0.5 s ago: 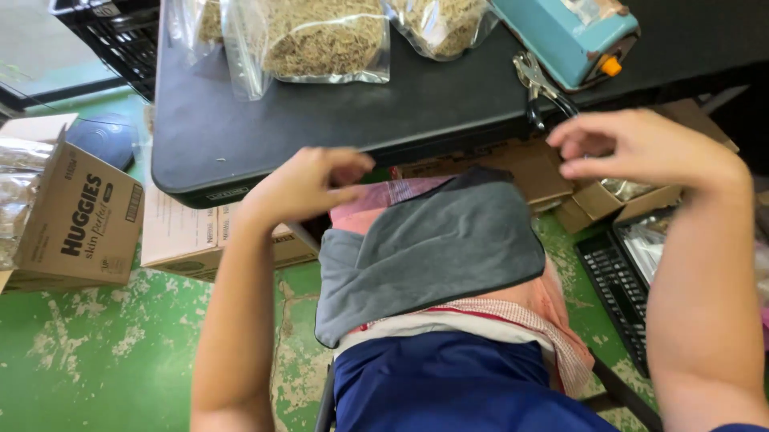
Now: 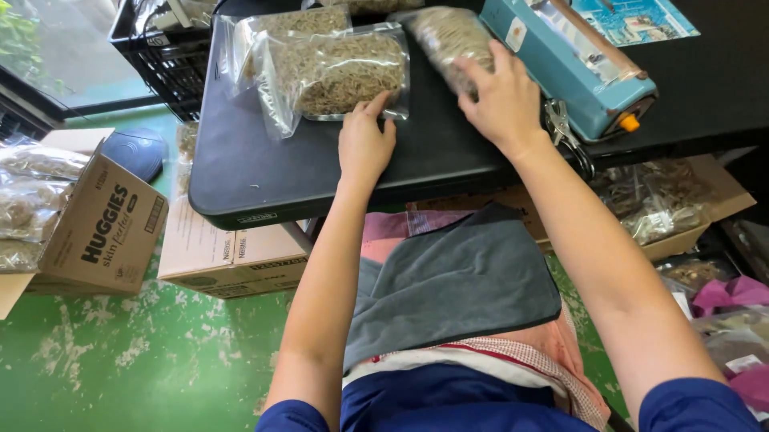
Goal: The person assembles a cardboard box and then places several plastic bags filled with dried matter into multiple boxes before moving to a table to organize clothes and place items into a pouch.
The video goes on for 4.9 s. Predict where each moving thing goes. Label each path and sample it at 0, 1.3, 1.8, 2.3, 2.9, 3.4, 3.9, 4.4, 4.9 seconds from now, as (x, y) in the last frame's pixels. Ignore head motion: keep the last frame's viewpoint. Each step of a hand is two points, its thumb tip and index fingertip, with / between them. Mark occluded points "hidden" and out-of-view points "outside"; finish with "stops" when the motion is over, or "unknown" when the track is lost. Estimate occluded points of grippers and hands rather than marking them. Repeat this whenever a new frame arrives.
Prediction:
clear zip bag of dried moss: (454, 46) (434, 259) (425, 263) (433, 264) (437, 275) (441, 294) (443, 290) (458, 260) (481, 250)
left hand: (387, 123)/(387, 92) (423, 213)/(428, 217) (428, 226)/(426, 226) (441, 219)/(439, 223) (426, 225)/(427, 224) (425, 232)/(429, 236) (438, 235)/(442, 235) (430, 215)/(429, 227) (445, 207)/(450, 214)
right hand: (464, 93)/(460, 61) (449, 220)/(465, 182) (425, 240)/(443, 229) (448, 234)/(462, 233) (431, 235)/(444, 230) (434, 242)/(446, 241) (445, 257)/(461, 252) (572, 259)/(566, 234) (601, 296)/(591, 292)

